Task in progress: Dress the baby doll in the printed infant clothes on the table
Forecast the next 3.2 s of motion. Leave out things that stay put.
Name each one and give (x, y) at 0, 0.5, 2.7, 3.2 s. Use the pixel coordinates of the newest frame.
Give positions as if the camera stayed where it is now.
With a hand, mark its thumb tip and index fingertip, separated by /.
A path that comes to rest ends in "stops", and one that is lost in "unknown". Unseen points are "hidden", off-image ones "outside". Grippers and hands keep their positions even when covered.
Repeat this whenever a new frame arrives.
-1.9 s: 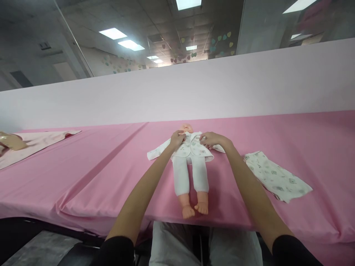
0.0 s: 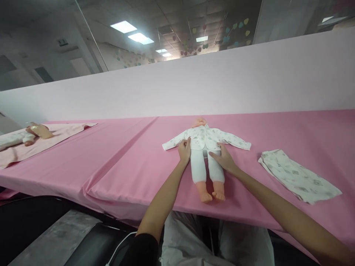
baby doll: (205, 151) (207, 153) (206, 160) (206, 160)
white printed baby shirt: (204, 138) (204, 139) (182, 138) (205, 137)
left hand: (189, 138)/(189, 147) (203, 151)/(199, 155) (215, 135)/(215, 127) (209, 134)/(212, 130)
right hand: (211, 152)/(217, 143) (210, 152)/(219, 142) (218, 150)/(214, 145) (214, 152)/(209, 150)

